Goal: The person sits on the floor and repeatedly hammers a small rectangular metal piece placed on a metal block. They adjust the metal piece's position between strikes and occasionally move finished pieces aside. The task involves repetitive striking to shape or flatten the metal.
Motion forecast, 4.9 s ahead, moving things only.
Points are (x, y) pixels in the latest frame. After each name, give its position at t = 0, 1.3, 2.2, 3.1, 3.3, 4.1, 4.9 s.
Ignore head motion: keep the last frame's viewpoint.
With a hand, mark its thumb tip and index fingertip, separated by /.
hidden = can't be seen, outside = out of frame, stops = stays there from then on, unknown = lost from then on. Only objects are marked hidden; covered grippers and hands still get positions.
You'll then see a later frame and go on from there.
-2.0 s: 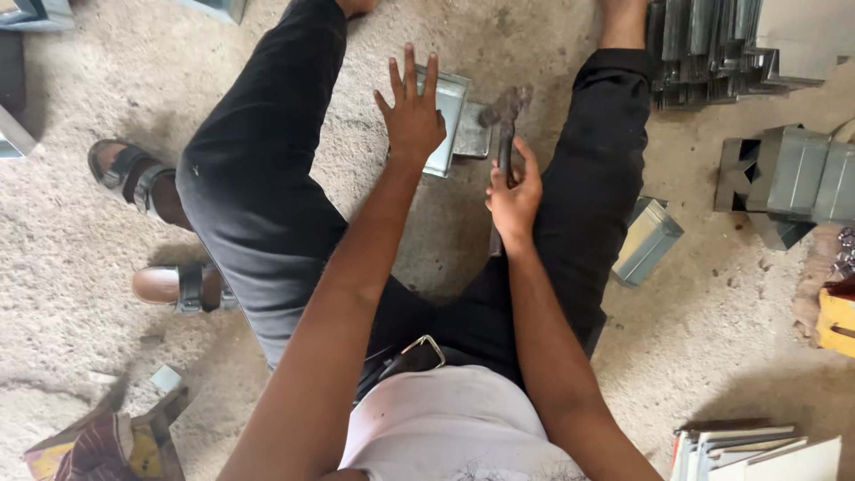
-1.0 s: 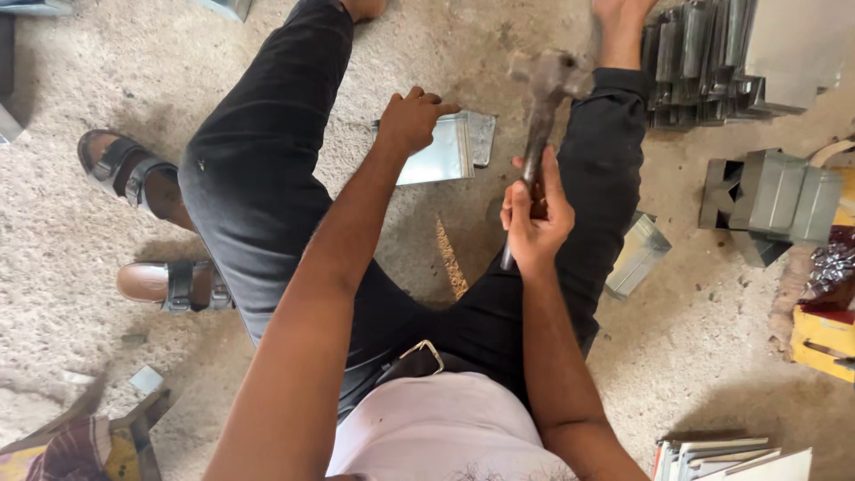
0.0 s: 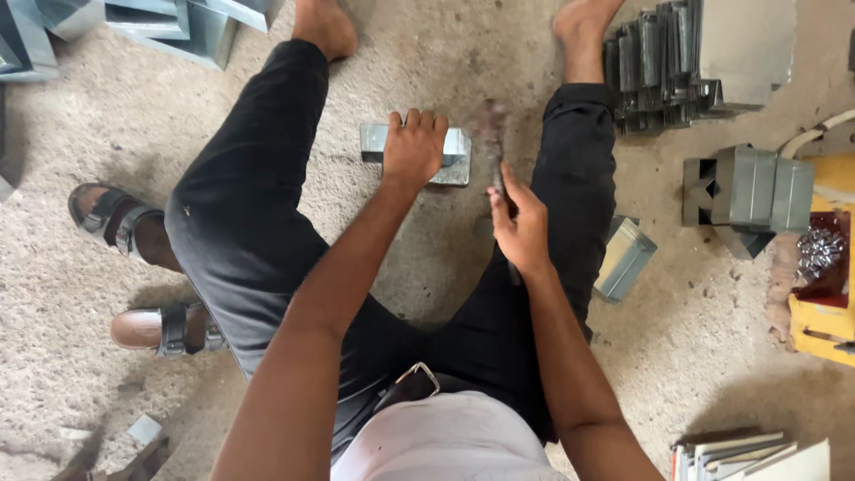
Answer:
ball-peen hammer: (498, 171) (463, 160) (524, 155) (497, 174) (524, 171) (510, 222) (474, 192)
rectangular sheet-metal tray: (414, 143) (458, 130) (411, 149) (400, 133) (398, 138) (457, 122) (458, 127)
left hand: (435, 135)/(435, 126) (430, 153)/(423, 129) (428, 146)/(432, 120) (445, 165)/(431, 153) (446, 148)/(430, 151) (417, 111)/(422, 130) (418, 123)/(427, 138)
right hand: (497, 193)/(505, 161) (455, 202)/(466, 163) (513, 203)/(534, 166) (494, 192)/(507, 166) (518, 207)/(545, 172) (495, 249)/(530, 214) (470, 224)/(484, 190)

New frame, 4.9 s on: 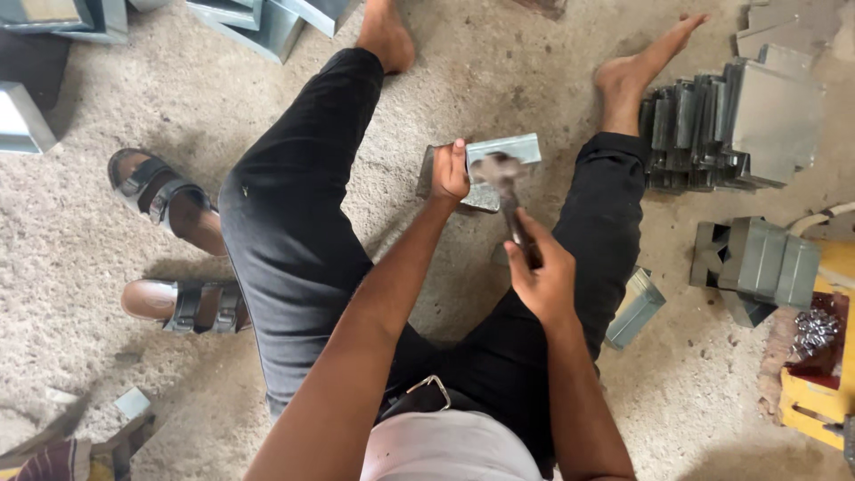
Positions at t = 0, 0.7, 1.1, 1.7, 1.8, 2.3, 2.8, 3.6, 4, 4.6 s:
ball-peen hammer: (513, 216) (550, 211) (526, 218) (505, 242) (504, 238) (535, 234) (497, 232) (516, 213) (522, 197) (529, 197)
rectangular sheet-metal tray: (497, 155) (459, 166) (454, 164) outside outside hidden hidden hidden hidden hidden
rectangular sheet-metal tray: (633, 307) (633, 307) (633, 307) (633, 307) (633, 307) (633, 307) (633, 304) (438, 184) (446, 185) (450, 180)
left hand: (463, 144)/(467, 160) (444, 131)/(439, 119) (412, 106)/(407, 109) (331, 43)/(279, 30) (260, 18)/(211, 6) (316, 83)/(327, 76) (368, 93)/(374, 88) (434, 162)/(432, 149) (434, 158)/(450, 137) (464, 156)/(482, 143)
right hand: (511, 245)/(530, 215) (539, 227)/(570, 202) (521, 228)/(548, 204) (500, 244)/(514, 222) (499, 243)/(513, 219) (592, 276)/(588, 256) (612, 292)/(618, 289) (519, 211)/(525, 188) (518, 203)/(539, 172) (523, 204)/(553, 172)

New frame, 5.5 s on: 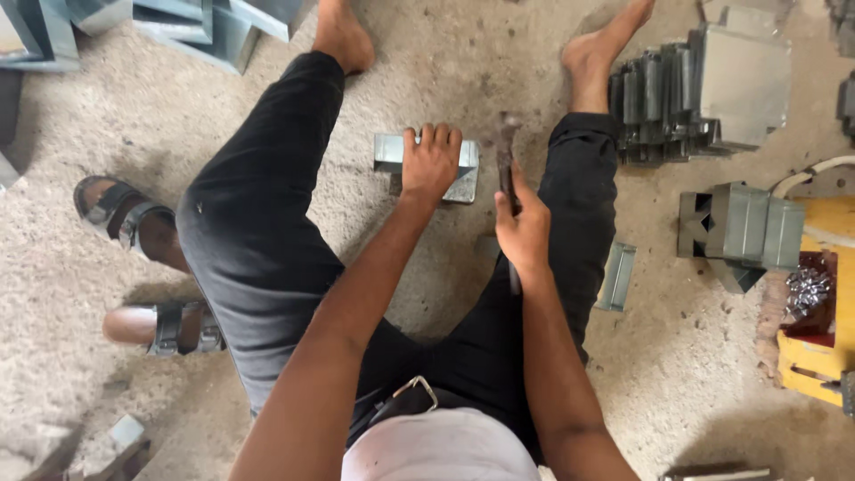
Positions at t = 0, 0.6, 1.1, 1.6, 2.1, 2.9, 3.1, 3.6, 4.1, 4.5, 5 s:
ball-peen hammer: (506, 184) (508, 164) (490, 168) (526, 178) (519, 208) (556, 201) (519, 207) (504, 230) (506, 213) (513, 211) (485, 223)
rectangular sheet-metal tray: (425, 152) (458, 141) (468, 139) (441, 153) (438, 168) (431, 154) (434, 153) (474, 140) (471, 153) (464, 146) (417, 177)
left hand: (450, 144)/(450, 138) (444, 161)/(436, 134) (442, 159)/(439, 136) (453, 155)/(456, 139) (454, 154)/(457, 139) (463, 133)/(437, 148) (465, 131)/(438, 142) (436, 136)/(440, 147) (436, 148)/(439, 153) (438, 142)/(433, 148) (452, 155)/(437, 125)
right hand: (497, 194)/(514, 165) (479, 200)/(497, 156) (465, 195)/(472, 154) (503, 194)/(520, 159) (507, 208)/(529, 179) (536, 220)/(586, 191) (508, 211)/(538, 184) (488, 266)/(515, 221) (488, 241)/(501, 203) (493, 228)/(514, 191) (485, 227)/(503, 196)

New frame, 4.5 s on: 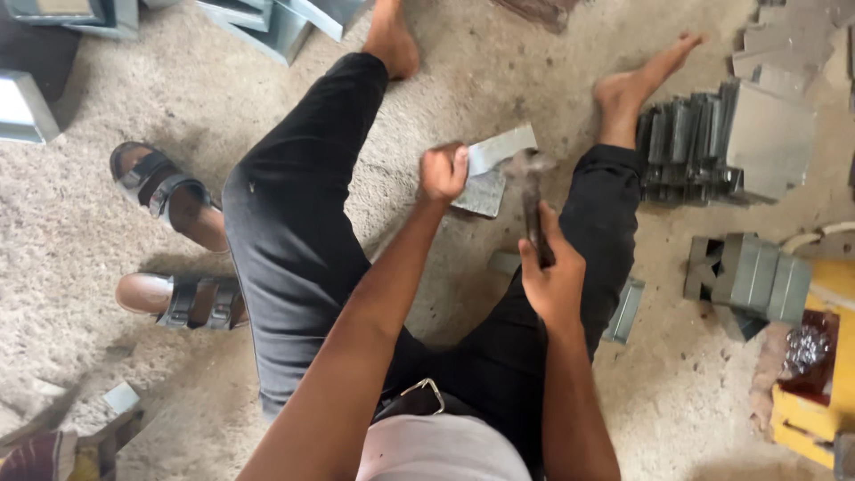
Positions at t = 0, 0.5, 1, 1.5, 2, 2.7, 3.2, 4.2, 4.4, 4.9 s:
ball-peen hammer: (533, 220) (516, 228) (558, 186) (505, 202) (527, 209) (519, 206) (539, 203) (553, 202) (554, 190) (519, 186)
rectangular sheet-metal tray: (493, 152) (443, 179) (442, 178) (439, 168) (445, 173) (431, 183) (443, 180) (453, 157) (492, 158) (486, 159)
left hand: (468, 147)/(461, 152) (479, 161)/(467, 130) (437, 161)/(435, 119) (432, 148)/(443, 109) (428, 159)/(435, 111) (450, 161)/(465, 150) (459, 159)/(475, 146) (468, 154)/(472, 140) (465, 168)/(459, 138) (467, 171)/(466, 149)
right hand: (521, 233)/(545, 199) (508, 233)/(528, 204) (544, 211)/(573, 177) (498, 212)/(519, 186) (513, 212)/(535, 195) (508, 216)/(530, 190) (528, 218)/(555, 191) (540, 218)/(564, 188) (542, 228)/(571, 192) (509, 215)/(529, 182)

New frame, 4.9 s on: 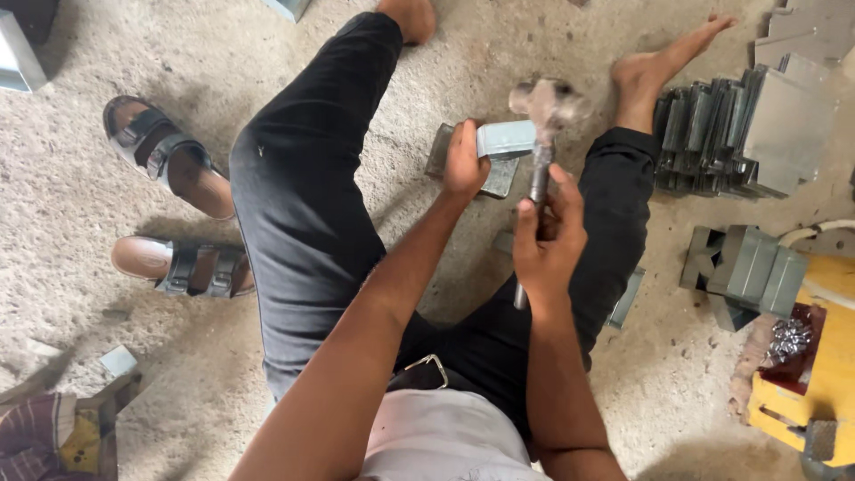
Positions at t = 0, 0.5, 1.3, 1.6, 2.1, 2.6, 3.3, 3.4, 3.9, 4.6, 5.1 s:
ball-peen hammer: (540, 171) (558, 186) (543, 191) (545, 200) (651, 239) (551, 197) (546, 194) (546, 196) (532, 187) (553, 202) (549, 185)
rectangular sheet-metal tray: (500, 140) (489, 152) (463, 136) (462, 132) (496, 136) (504, 137) (460, 123) (449, 127) (451, 152) (467, 147) (460, 132)
left hand: (478, 152)/(480, 128) (468, 142)/(467, 110) (472, 173)/(482, 155) (475, 163)/(484, 147) (461, 124)/(466, 137) (465, 131)/(466, 143) (488, 133)/(480, 133) (484, 145)/(478, 143) (430, 138)/(432, 117) (452, 132)/(466, 105) (475, 128)/(486, 114)
right hand: (525, 200)/(550, 168) (547, 205)/(574, 173) (528, 201)/(555, 177) (532, 205)/(561, 181) (598, 269)/(667, 249) (531, 226)/(556, 198) (529, 212)/(559, 185) (528, 206)/(558, 180) (519, 201)/(543, 175) (539, 211)/(571, 186) (543, 193)/(572, 164)

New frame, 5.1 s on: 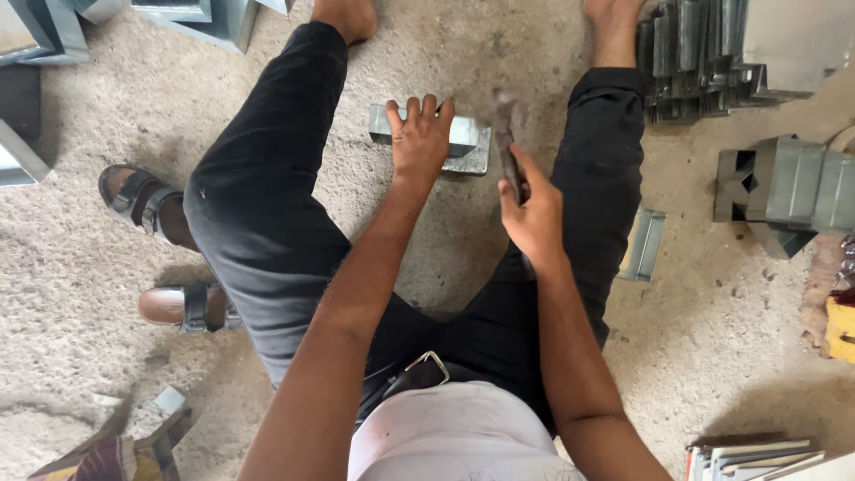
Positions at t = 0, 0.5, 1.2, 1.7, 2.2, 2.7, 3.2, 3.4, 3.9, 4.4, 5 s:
ball-peen hammer: (510, 163) (523, 162) (445, 146) (463, 141) (515, 173) (510, 169) (482, 175) (480, 163) (482, 170) (482, 174) (466, 178)
rectangular sheet-metal tray: (423, 127) (426, 127) (465, 102) (463, 103) (435, 145) (433, 117) (473, 85) (473, 89) (474, 97) (476, 110) (474, 105)
left hand: (437, 120)/(445, 103) (433, 119)/(443, 103) (436, 128)/(432, 103) (435, 127)/(430, 104) (414, 119)/(410, 78) (420, 100)/(421, 54) (493, 70)/(503, 59) (495, 85)/(500, 68) (491, 100)/(504, 80) (495, 108)/(506, 89) (493, 113)/(506, 94)
right hand: (507, 173)/(528, 137) (513, 176)/(529, 141) (447, 174)/(447, 128) (461, 166)/(469, 124) (504, 180)/(519, 153) (500, 183)/(522, 156) (471, 158)/(476, 164) (478, 154)/(475, 159) (480, 156)/(475, 170) (477, 163)/(479, 171) (467, 173)/(467, 186)

